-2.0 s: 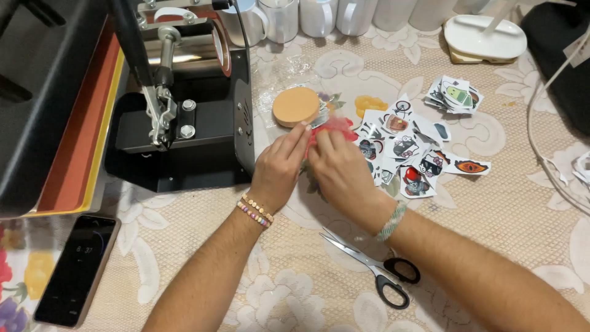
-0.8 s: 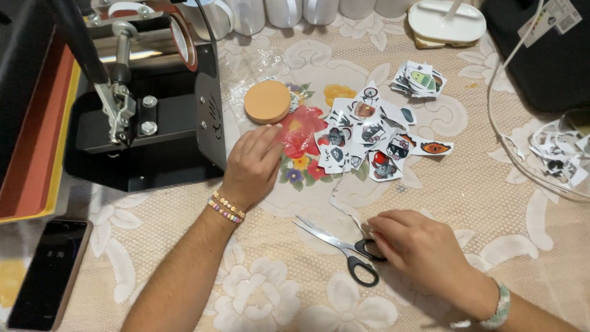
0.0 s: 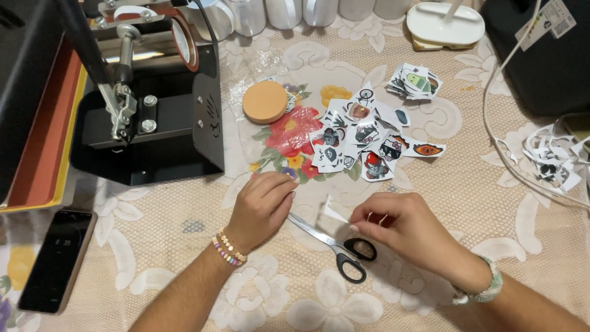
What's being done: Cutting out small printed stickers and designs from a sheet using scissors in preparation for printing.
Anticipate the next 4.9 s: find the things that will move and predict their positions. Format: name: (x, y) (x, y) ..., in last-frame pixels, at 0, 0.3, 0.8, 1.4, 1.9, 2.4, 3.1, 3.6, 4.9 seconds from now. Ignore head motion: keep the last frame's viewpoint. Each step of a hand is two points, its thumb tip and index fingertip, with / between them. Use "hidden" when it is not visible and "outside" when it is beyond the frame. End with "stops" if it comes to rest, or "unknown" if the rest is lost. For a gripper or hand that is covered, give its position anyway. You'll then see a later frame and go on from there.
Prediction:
black-handled scissors: (334, 244) (334, 244) (334, 244) (334, 244) (320, 237) (318, 233) (323, 209) (292, 193) (286, 188)
white paper offcut strip: (335, 213) (326, 237) (344, 245) (578, 149) hidden hidden hidden hidden hidden
left hand: (292, 193)/(298, 183) (321, 234)/(321, 219) (328, 246)/(335, 238) (316, 226)/(321, 215) (300, 202)/(303, 198) (295, 194)/(300, 189) (313, 223)/(316, 202) (287, 197)/(291, 185) (282, 196)/(285, 186)
right hand: (355, 229)/(351, 222) (340, 242)/(341, 244) (355, 243)/(348, 240) (584, 160)/outside (322, 260)/(334, 249) (333, 244)/(333, 236) (319, 208)/(319, 198) (316, 227)/(316, 213) (562, 151)/(557, 138)

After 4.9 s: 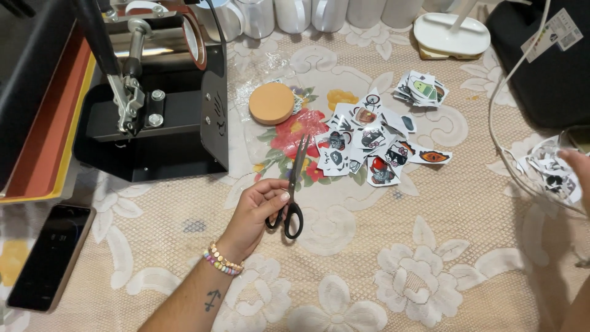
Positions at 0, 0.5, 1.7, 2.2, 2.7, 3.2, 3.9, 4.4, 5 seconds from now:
black-handled scissors: (291, 189) (295, 198) (332, 241) (355, 208) (372, 210) (363, 242) (362, 235) (375, 198) (386, 185)
black and pink cartoon cat sticker: (397, 154) (397, 154) (397, 154) (397, 154) (397, 154) (397, 154) (398, 147) (323, 181) (341, 199)
left hand: (288, 196)/(291, 186) (293, 206)/(293, 196) (307, 199)/(309, 194) unknown
right hand: (567, 161)/(561, 148) (314, 235)/(304, 216) (326, 274)/(321, 246) (342, 235)/(343, 213) (356, 245)/(352, 219) (346, 270)/(349, 242) (345, 259)/(349, 239) (351, 222)/(362, 210) (359, 196)/(371, 193)

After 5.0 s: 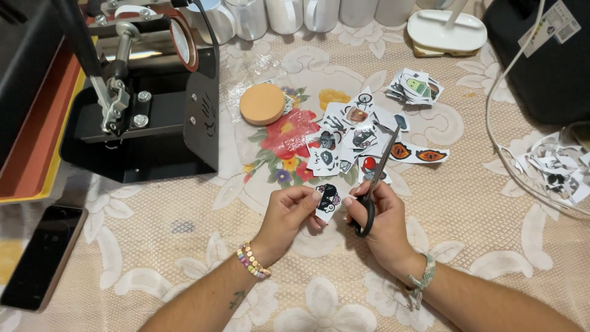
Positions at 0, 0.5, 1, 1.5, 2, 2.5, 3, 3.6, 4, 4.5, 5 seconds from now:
black-handled scissors: (373, 185) (374, 186) (378, 185) (372, 190) (350, 242) (356, 245) (356, 243) stops
black and pink cartoon cat sticker: (326, 200) (327, 206) (325, 204) (328, 211) (331, 214) (336, 221) stops
left hand: (320, 194)/(325, 200) (320, 201)/(323, 211) (327, 209)/(323, 210) (333, 212)/(323, 221) (339, 215)/(334, 227) (343, 222)/(347, 222) (342, 220)/(346, 223) (343, 221)/(345, 225) (343, 219)/(336, 237) (344, 223)/(350, 217) (345, 222)/(349, 215)
right hand: (346, 197)/(358, 193) (347, 202)/(357, 198) (353, 201)/(361, 197) (343, 208)/(354, 203) (327, 268)/(342, 260) (334, 265)/(350, 262) (333, 263)/(349, 258) (335, 262)/(349, 259) (335, 261)/(347, 260) (337, 259)/(349, 259) (336, 256)/(351, 257)

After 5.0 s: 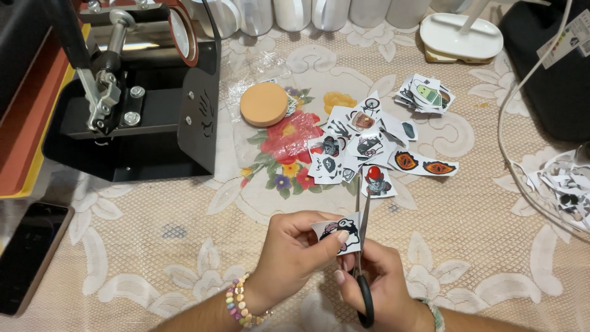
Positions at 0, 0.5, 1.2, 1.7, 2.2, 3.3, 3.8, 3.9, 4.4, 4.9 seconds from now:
black and pink cartoon cat sticker: (338, 233) (335, 226) (337, 234) (333, 232) (340, 237) (320, 223) (325, 230) (326, 230) (332, 227) (333, 233)
left hand: (348, 237)/(353, 229) (344, 226)/(340, 248) (346, 229)/(334, 251) (342, 226)/(294, 241) (347, 233)/(331, 249) (333, 219)/(314, 240) (342, 226)/(338, 242) (341, 226)/(339, 234) (350, 243)/(343, 259) (349, 233)/(347, 255)

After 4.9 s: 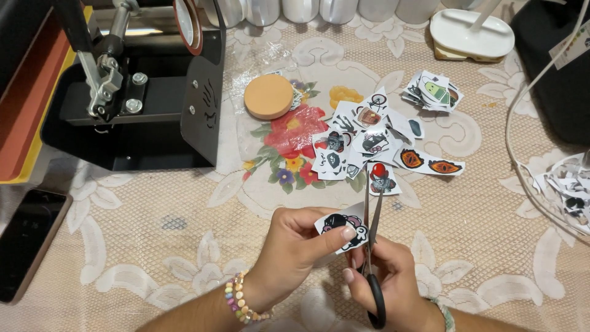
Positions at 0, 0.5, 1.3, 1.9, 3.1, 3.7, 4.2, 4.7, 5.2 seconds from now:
black and pink cartoon cat sticker: (342, 230) (340, 225) (339, 226) (340, 225) (336, 227) (334, 229) (336, 233) (339, 238) (339, 245)
left hand: (358, 231)/(355, 253) (351, 226)/(345, 239) (351, 228)/(344, 248) (351, 227)/(339, 248) (347, 232)/(327, 243) (345, 233)/(324, 244) (351, 238)/(350, 249) (354, 248)/(350, 254) (353, 253)/(350, 251)

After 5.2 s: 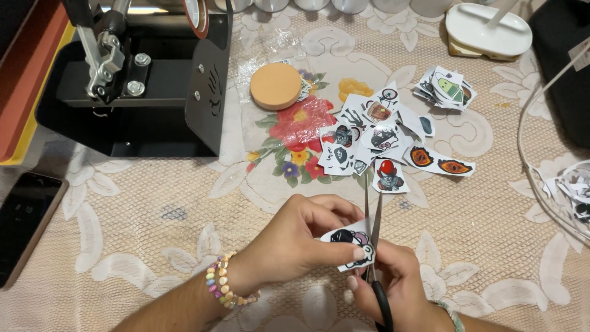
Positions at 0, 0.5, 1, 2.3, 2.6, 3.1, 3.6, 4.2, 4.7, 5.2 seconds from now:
black-handled scissors: (372, 260) (379, 247) (410, 241) (407, 239) (377, 261) stops
black and pink cartoon cat sticker: (348, 244) (347, 225) (350, 227) (351, 225) (356, 240) (358, 239) (358, 237) (353, 230) (351, 226) (353, 232)
left hand: (363, 253)/(359, 251) (359, 233)/(373, 231) (356, 225)/(355, 220) (357, 225)/(306, 241) (364, 238)/(368, 239) (368, 240)/(364, 254) (367, 237)/(361, 255) (362, 231)/(359, 247) (357, 224)/(361, 231) (366, 233)/(364, 252)
right hand: (349, 274)/(362, 277) (354, 266)/(368, 266) (366, 262)/(389, 253) (368, 250)/(385, 251) (348, 274)/(360, 272) (350, 272)/(366, 274) (348, 270)/(366, 274) (349, 273)/(366, 277) stops

